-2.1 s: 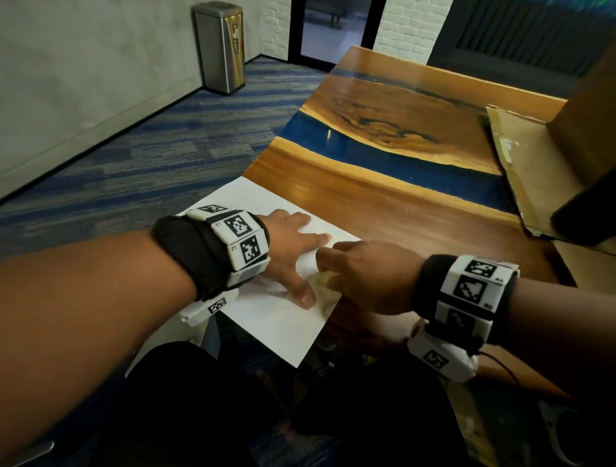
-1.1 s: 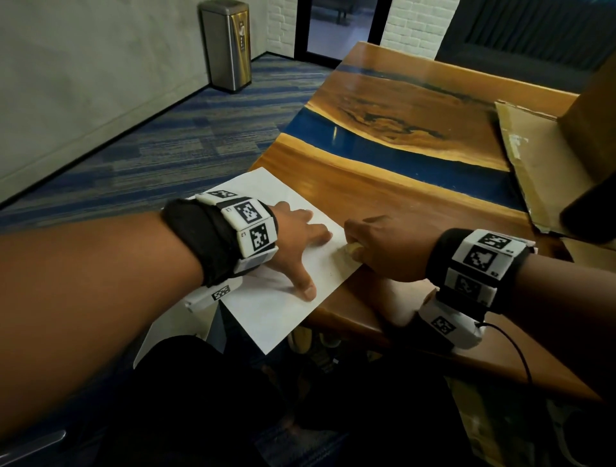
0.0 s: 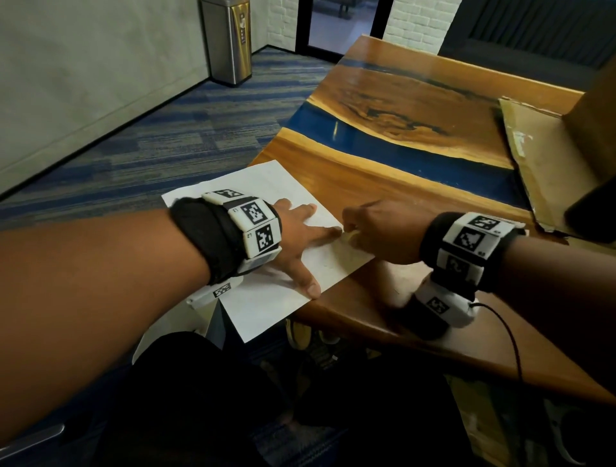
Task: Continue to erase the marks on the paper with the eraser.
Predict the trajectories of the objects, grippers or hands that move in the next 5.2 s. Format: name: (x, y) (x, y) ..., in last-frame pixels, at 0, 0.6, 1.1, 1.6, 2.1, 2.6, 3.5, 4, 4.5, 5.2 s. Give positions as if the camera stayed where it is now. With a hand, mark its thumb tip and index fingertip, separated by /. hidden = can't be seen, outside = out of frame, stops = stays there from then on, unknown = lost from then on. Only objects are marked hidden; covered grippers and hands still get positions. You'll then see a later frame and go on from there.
white sheet of paper: (266, 248) (267, 249) (265, 249) (264, 251) (281, 259) (274, 260) (277, 261) stops
white stick eraser: (349, 236) (358, 244) (346, 265) (342, 252) (370, 229) (345, 256) (323, 273) (347, 250) (343, 239) (371, 244)
left hand: (322, 294)/(340, 225) (322, 297)/(346, 224) (323, 296)/(349, 223) (323, 296)/(345, 227) (310, 290)/(324, 226) (311, 294)/(323, 222) (312, 300)/(322, 233) (316, 299)/(334, 229) (314, 301)/(324, 225) (314, 298)/(327, 218)
right hand: (347, 238)/(341, 233) (358, 246)/(344, 237) (348, 266)/(334, 256) (342, 253)/(330, 239) (364, 233)/(371, 226) (345, 257)/(337, 248) (323, 275)/(318, 270) (351, 255)/(337, 243) (342, 241)/(336, 232) (369, 239)/(367, 239)

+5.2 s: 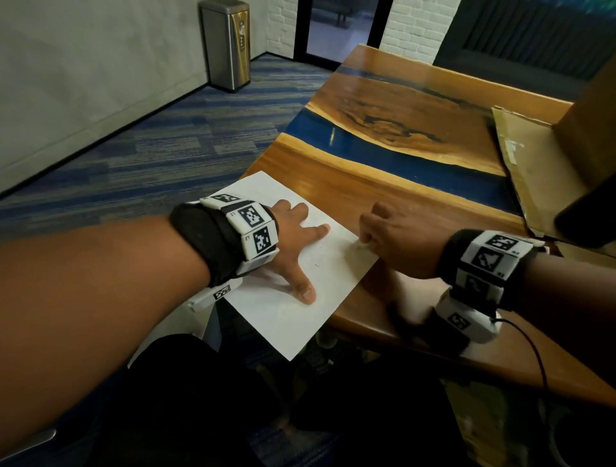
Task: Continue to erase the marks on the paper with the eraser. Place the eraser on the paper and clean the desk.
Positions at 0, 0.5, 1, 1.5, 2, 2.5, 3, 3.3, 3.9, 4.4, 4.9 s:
white sheet of paper: (279, 260) (284, 258) (290, 264) (297, 262) (305, 255) (306, 257) (298, 262) (281, 265) (304, 219) (343, 139) (345, 159)
white stick eraser: (368, 246) (366, 241) (341, 245) (326, 252) (351, 231) (314, 277) (427, 240) (435, 259) stops
left hand: (312, 299)/(325, 221) (303, 290)/(308, 220) (306, 298)/(314, 225) (312, 299)/(319, 224) (298, 288)/(313, 223) (300, 291)/(310, 223) (292, 249)/(292, 227) (276, 235)/(263, 212) (253, 186)/(251, 186) (266, 123)/(277, 128) (287, 134)/(278, 107)
right hand: (366, 242)/(364, 241) (366, 242)/(361, 233) (342, 247)/(332, 239) (328, 253)/(314, 243) (354, 229)/(348, 224) (320, 279)/(304, 268) (423, 238)/(422, 228) (412, 246)/(412, 232) (377, 240)/(376, 251) (418, 148)/(400, 150) (414, 162)/(401, 169)

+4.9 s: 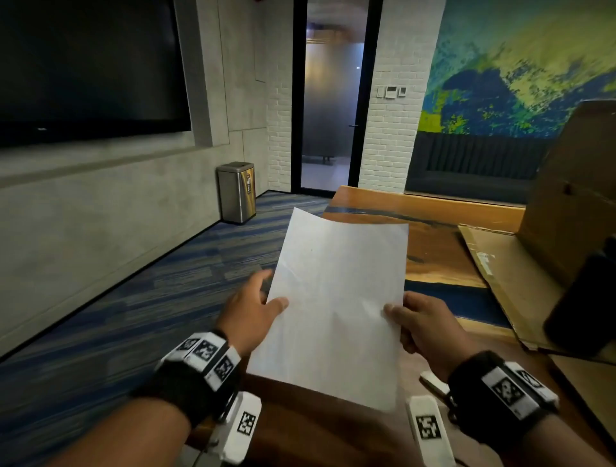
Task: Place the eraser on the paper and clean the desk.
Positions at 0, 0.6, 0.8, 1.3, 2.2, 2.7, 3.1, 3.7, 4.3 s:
white sheet of paper: (335, 308) (354, 321) (349, 315) (344, 297) (349, 292) stops
white stick eraser: (435, 385) (430, 379) (429, 377) (384, 302) (392, 303) stops
left hand: (287, 295)/(279, 274) (333, 333)/(336, 311) (333, 327)/(329, 318) (330, 307)/(316, 297) (335, 369)/(328, 383) (331, 351)/(331, 363) (326, 360)/(324, 374) (283, 392)/(263, 351) (264, 387)/(248, 351)
right hand: (391, 306)/(382, 312) (414, 363)/(414, 355) (418, 371)/(407, 362) (387, 300)/(387, 299) (346, 397)/(342, 370) (353, 368)/(342, 371) (365, 362)/(357, 363) (454, 413)/(464, 378) (393, 378)/(403, 351)

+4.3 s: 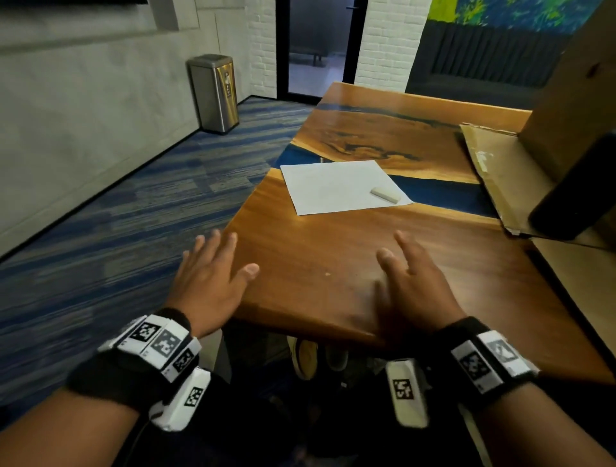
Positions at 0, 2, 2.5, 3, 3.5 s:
white plastic wastebasket: (212, 358) (205, 335) (204, 307) (194, 305) (192, 305)
left hand: (254, 261)/(236, 232) (177, 337)/(169, 345) (175, 299)/(165, 313) (160, 301)/(155, 314) (163, 305)/(157, 319)
right hand: (383, 250)/(393, 230) (238, 283)/(266, 247) (297, 282)/(332, 259) (216, 248)/(228, 215) (193, 300)/(236, 257)

